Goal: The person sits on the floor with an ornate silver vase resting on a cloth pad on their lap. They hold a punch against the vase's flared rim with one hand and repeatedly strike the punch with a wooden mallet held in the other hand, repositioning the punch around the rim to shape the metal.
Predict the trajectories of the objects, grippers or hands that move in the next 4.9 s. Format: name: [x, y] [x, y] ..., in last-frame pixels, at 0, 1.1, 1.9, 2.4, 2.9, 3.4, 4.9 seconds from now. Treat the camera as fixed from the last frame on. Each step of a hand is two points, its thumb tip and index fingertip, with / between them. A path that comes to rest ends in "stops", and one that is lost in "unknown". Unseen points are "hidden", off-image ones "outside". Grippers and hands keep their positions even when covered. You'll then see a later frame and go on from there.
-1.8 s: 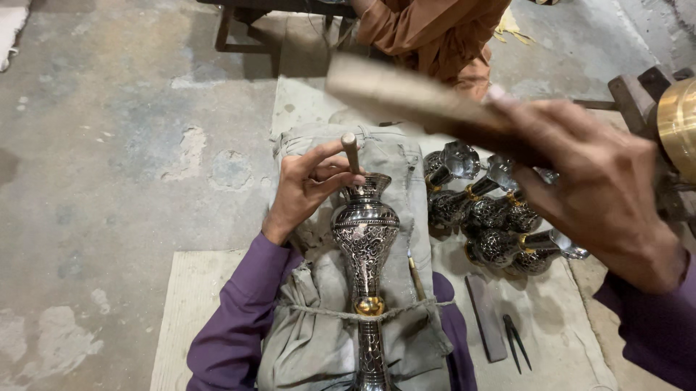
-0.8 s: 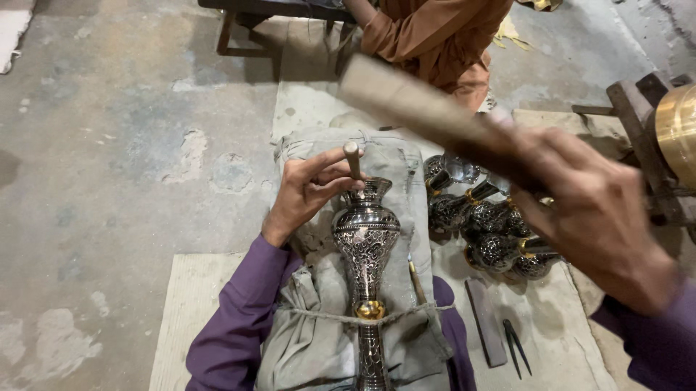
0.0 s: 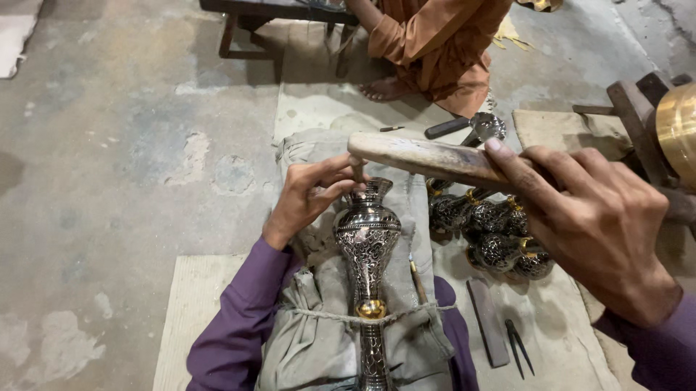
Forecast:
flat wooden mallet: [478, 168] [510, 131] [481, 176] [501, 169] [494, 187] [492, 185] [356, 355]
slim metal punch: [358, 172] [375, 173] [387, 171] [393, 165] [399, 169] [404, 171] hidden
engraved silver vase with gold collar: [369, 269] [369, 269] [369, 269] [369, 269] [369, 269] [369, 269] [354, 261]
left hand: [352, 183]/[359, 153] [364, 186]/[376, 155] [376, 187]/[392, 151] [383, 184]/[396, 145] [387, 187]/[406, 151] [392, 187]/[413, 149] [323, 372]/[320, 359]
right hand: [525, 183]/[499, 153] [521, 182]/[532, 139] [519, 198]/[521, 158] [531, 198]/[534, 153] [524, 212]/[522, 170] [524, 211]/[532, 169] [389, 381]/[389, 340]

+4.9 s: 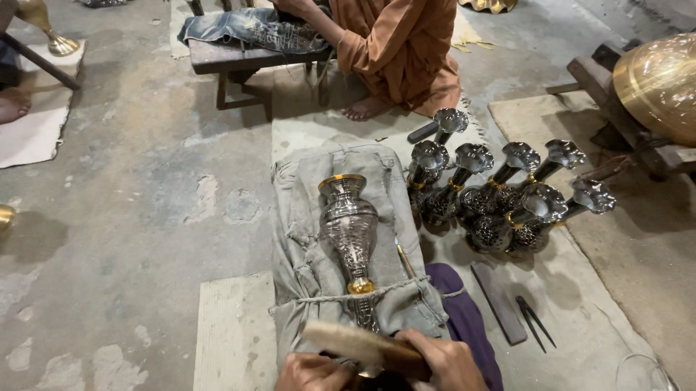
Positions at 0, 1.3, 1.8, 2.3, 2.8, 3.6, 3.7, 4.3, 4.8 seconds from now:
flat wooden mallet: [375, 351] [489, 216] [445, 201] [420, 200] [432, 171] [455, 159] [439, 172] [456, 166] [438, 180]
slim metal punch: hidden [357, 151] [367, 169] [362, 166] [364, 163] [367, 164] stops
left hand: [349, 376]/[345, 364] [358, 175]/[355, 140] [359, 185]/[368, 157] [355, 186]/[362, 154] [358, 185]/[363, 153] [358, 181]/[365, 153] stops
right hand: [410, 370]/[404, 332] [447, 269]/[456, 257] [440, 242]/[449, 222] [424, 228]/[429, 196] [463, 197]/[459, 162] [466, 206]/[460, 167] [468, 204]/[462, 169] [464, 208]/[456, 173] [463, 209]/[457, 181]

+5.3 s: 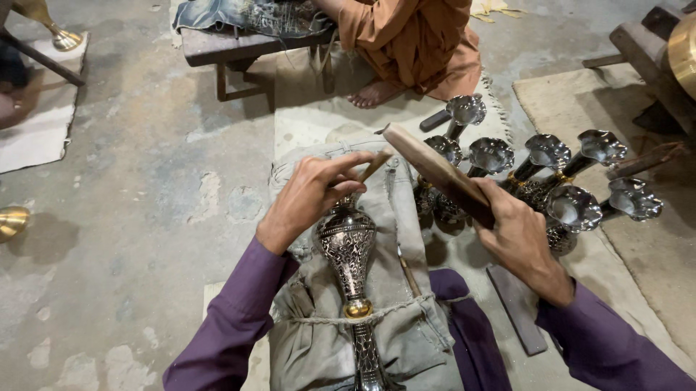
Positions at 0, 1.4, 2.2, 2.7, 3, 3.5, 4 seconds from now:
flat wooden mallet: [448, 182] [477, 130] [458, 159] [448, 184] [456, 140] [452, 140] [457, 142]
right hand: [473, 218]/[470, 182] [480, 187]/[471, 150] [489, 191]/[483, 151] [487, 210]/[463, 167] [493, 167]/[477, 122] [498, 163]/[485, 113] [497, 163]/[480, 117]

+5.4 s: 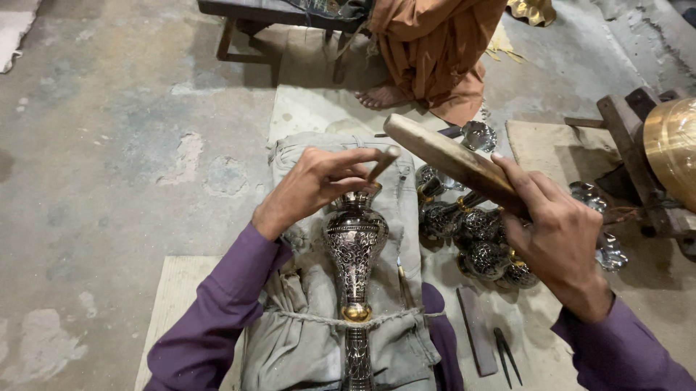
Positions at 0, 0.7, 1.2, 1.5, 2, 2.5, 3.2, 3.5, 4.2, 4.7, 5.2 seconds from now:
flat wooden mallet: [473, 172] [467, 134] [480, 121] [488, 113] [475, 134] [472, 160] [472, 172] [484, 150] [470, 164] [467, 182] [470, 184]
slim metal punch: [380, 167] [364, 162] [364, 162] [365, 163] [365, 165] [365, 167] [366, 171] [367, 169] [377, 169] [378, 169] [386, 174]
left hand: [364, 185]/[381, 149] [359, 184]/[364, 148] [359, 185]/[366, 146] [357, 185]/[366, 147] [356, 185]/[366, 149] [358, 187]/[367, 150] [358, 187]/[370, 153] [358, 186]/[372, 151] [364, 187]/[379, 153] [365, 189]/[381, 155] [373, 191]/[396, 160]
right hand: [510, 207]/[503, 162] [513, 164]/[509, 122] [505, 167]/[507, 122] [502, 172]/[495, 128] [498, 174]/[490, 133] [497, 174]/[491, 135] [503, 189]/[500, 149] [512, 179]/[516, 134] [511, 185]/[505, 146] [502, 207]/[488, 168] [494, 202]/[499, 173]

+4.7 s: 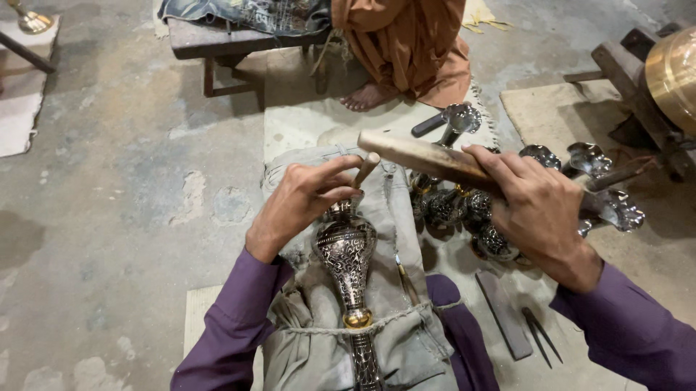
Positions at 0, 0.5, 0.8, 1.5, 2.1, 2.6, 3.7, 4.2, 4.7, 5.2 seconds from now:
flat wooden mallet: [457, 167] [462, 168] [464, 175] [467, 197] [377, 363] [383, 346] [445, 213] [471, 162] [453, 176] [459, 171]
slim metal punch: [363, 173] [372, 176] [378, 173] [371, 171] [303, 311] [274, 277] [364, 168] stops
left hand: [356, 194]/[363, 159] [363, 195]/[378, 161] [369, 192]/[383, 155] [369, 182]/[381, 151] [300, 340]/[300, 299] [284, 301]/[276, 266] [354, 189]/[364, 152] stops
right hand: [498, 185]/[474, 149] [491, 182]/[488, 152] [497, 201]/[486, 163] [494, 229]/[487, 189] [413, 370]/[403, 353] [405, 361]/[401, 336] [448, 243]/[453, 200] [487, 200]/[490, 149] [480, 207]/[478, 159] [481, 203]/[481, 156]

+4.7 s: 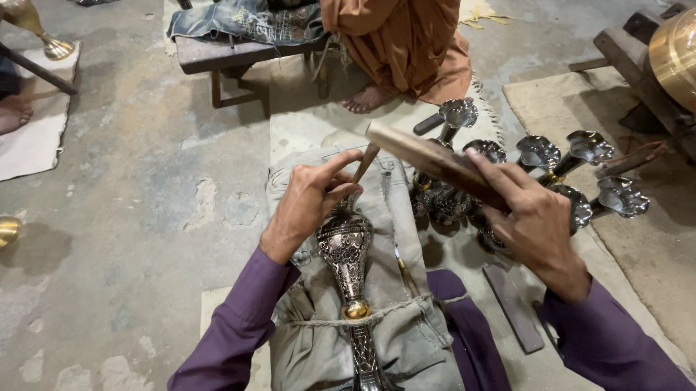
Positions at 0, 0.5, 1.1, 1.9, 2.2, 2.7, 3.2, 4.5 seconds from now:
flat wooden mallet: [451, 171] [457, 165] [475, 167] [461, 175] [450, 185] [452, 149] [448, 153] [477, 138]
right hand: [481, 200]/[475, 153] [481, 196]/[478, 149] [481, 197]/[484, 151] [485, 197]/[481, 158] [481, 215]/[465, 172] [488, 172]/[478, 128] [490, 174]/[471, 131] [487, 169]/[476, 127]

